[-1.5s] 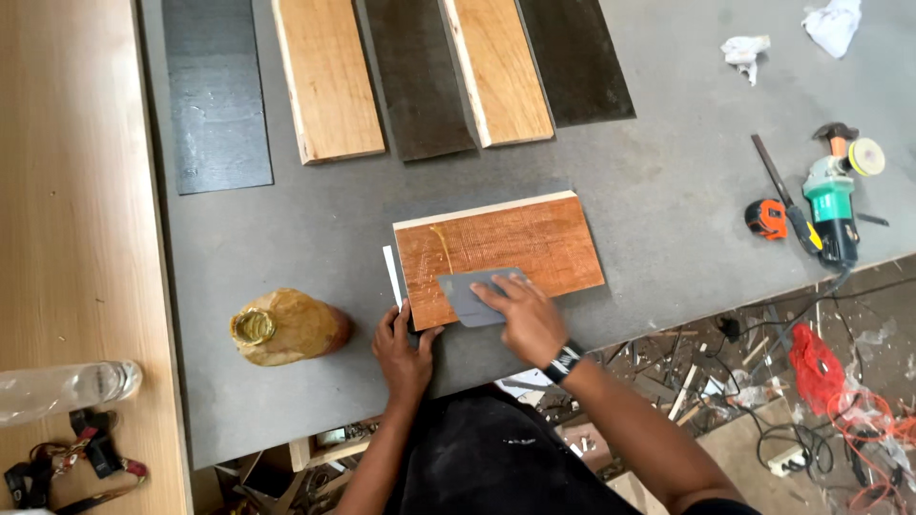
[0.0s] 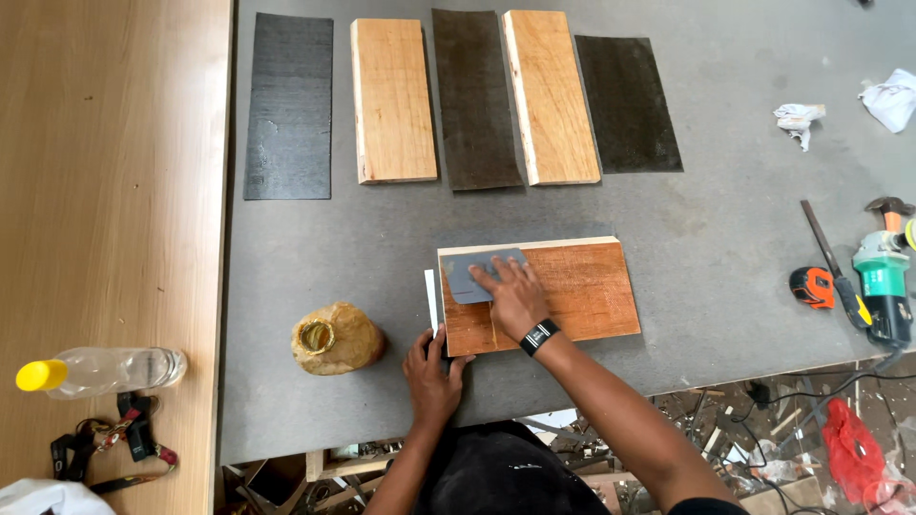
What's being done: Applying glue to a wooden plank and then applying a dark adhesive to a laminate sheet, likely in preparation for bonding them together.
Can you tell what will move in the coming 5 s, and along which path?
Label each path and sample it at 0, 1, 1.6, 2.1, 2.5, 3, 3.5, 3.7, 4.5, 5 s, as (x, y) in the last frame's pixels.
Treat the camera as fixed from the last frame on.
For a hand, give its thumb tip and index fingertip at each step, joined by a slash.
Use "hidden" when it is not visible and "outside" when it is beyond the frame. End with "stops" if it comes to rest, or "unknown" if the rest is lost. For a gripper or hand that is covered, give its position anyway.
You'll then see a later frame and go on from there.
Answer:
gray glue scraper: (479, 275) (453, 312) (465, 326) (477, 375) (679, 329) (642, 308) (518, 286) (518, 288) (504, 275) (514, 366)
left hand: (472, 356)/(443, 324) (470, 354)/(434, 325) (425, 369)/(404, 342) (416, 367)/(400, 344) (415, 386)/(418, 368) (451, 472)/(454, 463) (476, 357)/(426, 329) (471, 359)/(427, 333) (465, 356)/(427, 332) (447, 369)/(429, 336)
right hand: (501, 298)/(472, 272) (485, 328)/(458, 307) (501, 347)/(475, 332) (538, 397)/(495, 381) (679, 350)/(678, 321) (653, 328)/(639, 306) (540, 308)/(512, 276) (540, 310)/(511, 281) (545, 293)/(509, 272) (568, 375)/(534, 370)

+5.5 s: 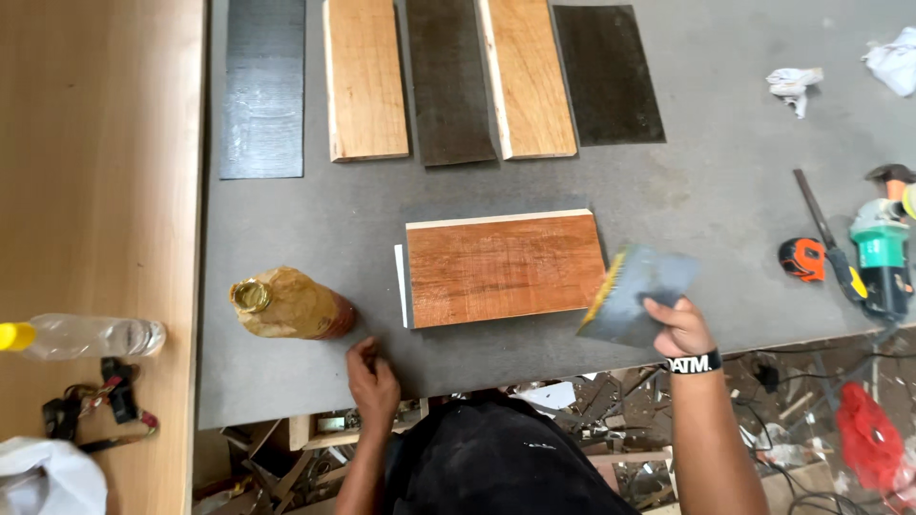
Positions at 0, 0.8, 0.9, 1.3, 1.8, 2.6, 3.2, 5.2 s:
gray glue scraper: (638, 295) (626, 278) (625, 277) (652, 273) (687, 287) (812, 269) (768, 199) outside
reddish-brown wooden plank: (505, 267) (508, 269) (509, 267) (518, 269) (537, 272) (744, 160) (749, 107) (711, 81)
large gray laminate sheet: hidden hidden hidden (493, 224) (493, 224) (493, 224) hidden (680, 367)
left hand: (377, 354)/(368, 338) (401, 302)/(391, 286) (400, 301)/(389, 285) (399, 301)/(389, 280) (388, 305)/(425, 272) (731, 46)/(720, 78) (775, 5)/(718, 29) (620, 310)/(620, 290)
right hand: (643, 304)/(637, 277) (635, 284)/(626, 273) (635, 285)/(623, 272) (663, 278)/(631, 250) (695, 294)/(666, 261) (816, 274)/(819, 250) (773, 204)/(774, 193) outside

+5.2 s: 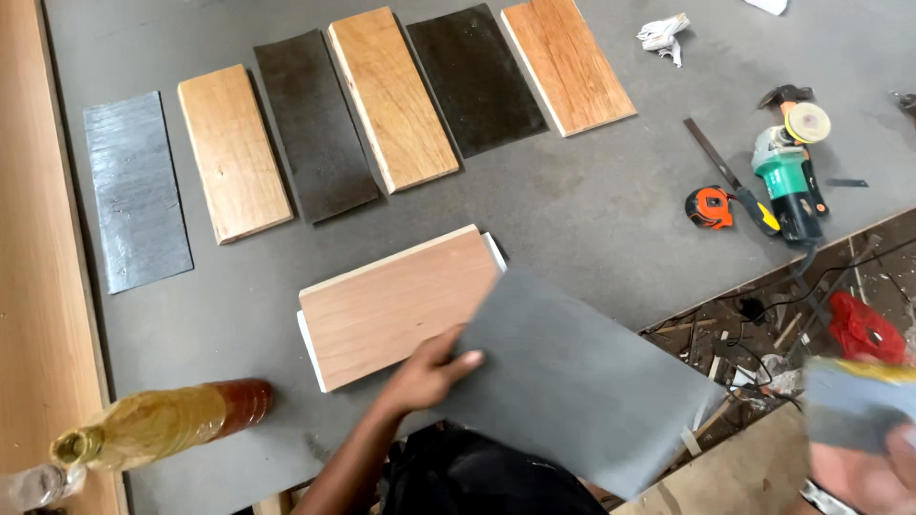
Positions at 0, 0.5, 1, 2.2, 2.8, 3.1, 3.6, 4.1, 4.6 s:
gray glue scraper: (859, 405) (856, 423) (853, 440) (514, 268) (524, 288) (543, 279) (588, 276) (548, 257) (477, 273)
large gray laminate sheet: (575, 379) (581, 398) (492, 331) (406, 309) (415, 324) stops
left hand: (477, 351)/(484, 324) (551, 390)/(558, 378) (386, 340)/(388, 324) (332, 351)/(308, 353) (339, 362)/(312, 362) (349, 335)/(318, 317) (418, 283)/(384, 272) (406, 281)/(380, 264) (403, 302)/(385, 274)

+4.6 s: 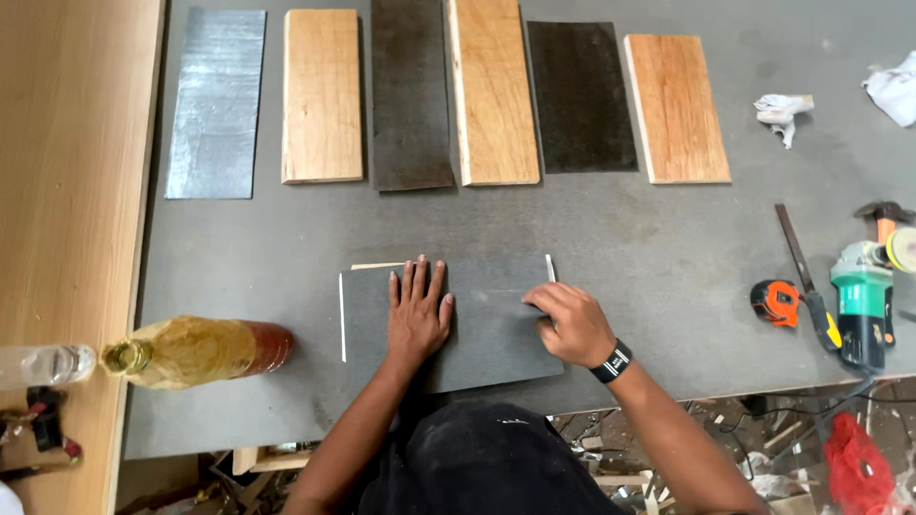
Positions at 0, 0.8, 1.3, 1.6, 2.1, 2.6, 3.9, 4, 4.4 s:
gray glue scraper: (541, 298) (541, 289) (510, 284) (517, 275) (503, 274) (525, 231) (435, 287) (442, 279) (451, 235)
right hand: (543, 315)/(524, 301) (557, 311)/(543, 284) (515, 297)/(542, 265) (521, 292)/(549, 271) (511, 291)/(531, 272) (543, 247)/(560, 224) (461, 280)/(456, 267) (469, 283)/(463, 266) (477, 242)/(474, 224)

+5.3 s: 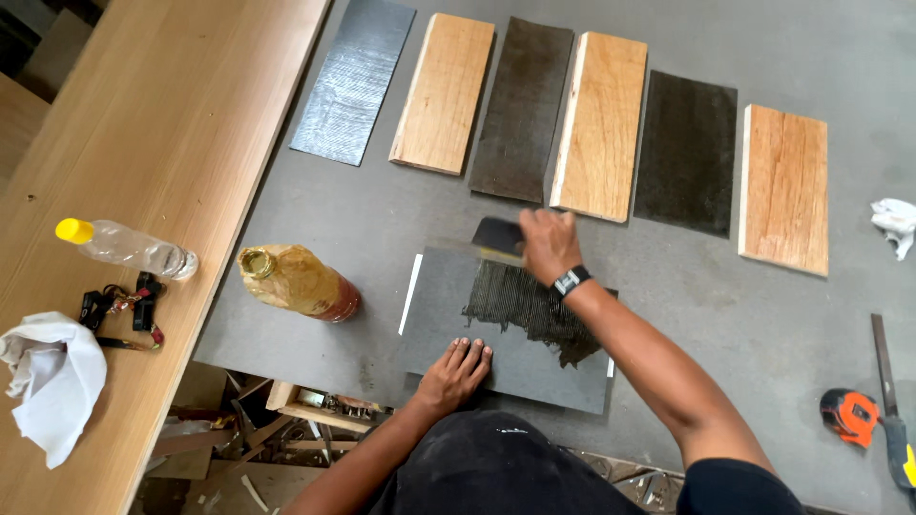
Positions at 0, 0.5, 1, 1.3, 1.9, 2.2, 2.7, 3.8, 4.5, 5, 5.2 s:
gray glue scraper: (499, 237) (474, 284) (435, 281) (434, 288) (466, 268) (451, 272) (488, 237) (473, 219) (490, 279) (485, 289) (501, 285)
right hand: (519, 254)/(523, 238) (500, 289)/(499, 268) (463, 284)/(454, 267) (459, 282)/(450, 267) (488, 272)/(483, 248) (476, 282)/(470, 258) (513, 246)/(513, 228) (500, 231)/(503, 208) (502, 316)/(485, 281) (499, 320)/(474, 297) (513, 313)/(491, 287)

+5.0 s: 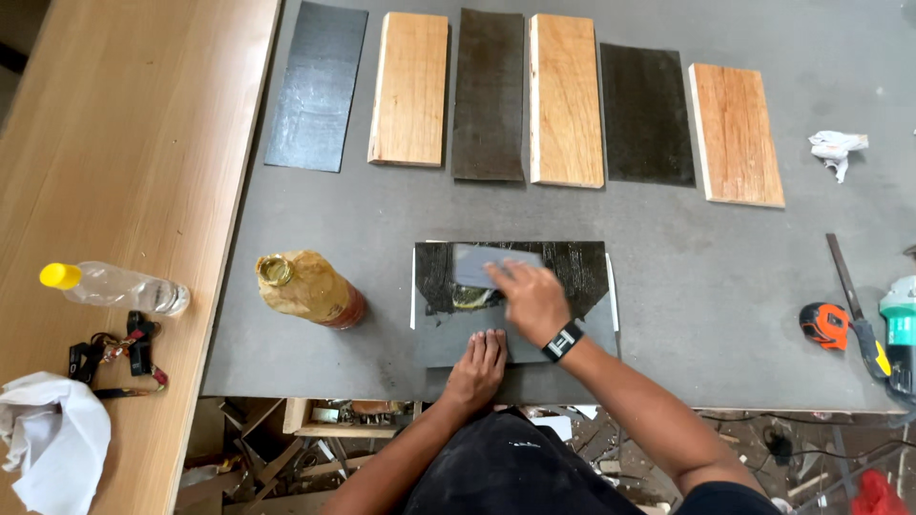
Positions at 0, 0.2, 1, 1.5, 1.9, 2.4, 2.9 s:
gray glue scraper: (491, 266) (503, 260) (614, 301) (655, 308) (666, 306) (613, 295) (638, 301)
large gray laminate sheet: (514, 303) (514, 303) (513, 300) (550, 303) (553, 295) (522, 292) (556, 292)
left hand: (497, 356)/(498, 339) (497, 355)/(502, 331) (429, 324)/(410, 312) (467, 336)/(451, 314) (471, 322)/(454, 299) (457, 310)/(428, 294) (483, 304)/(462, 294)
right hand: (510, 293)/(481, 275) (520, 286)/(494, 264) (634, 310)/(631, 301) (673, 320)/(665, 311) (681, 317)/(672, 303) (632, 305)/(633, 298) (654, 309)/(652, 302)

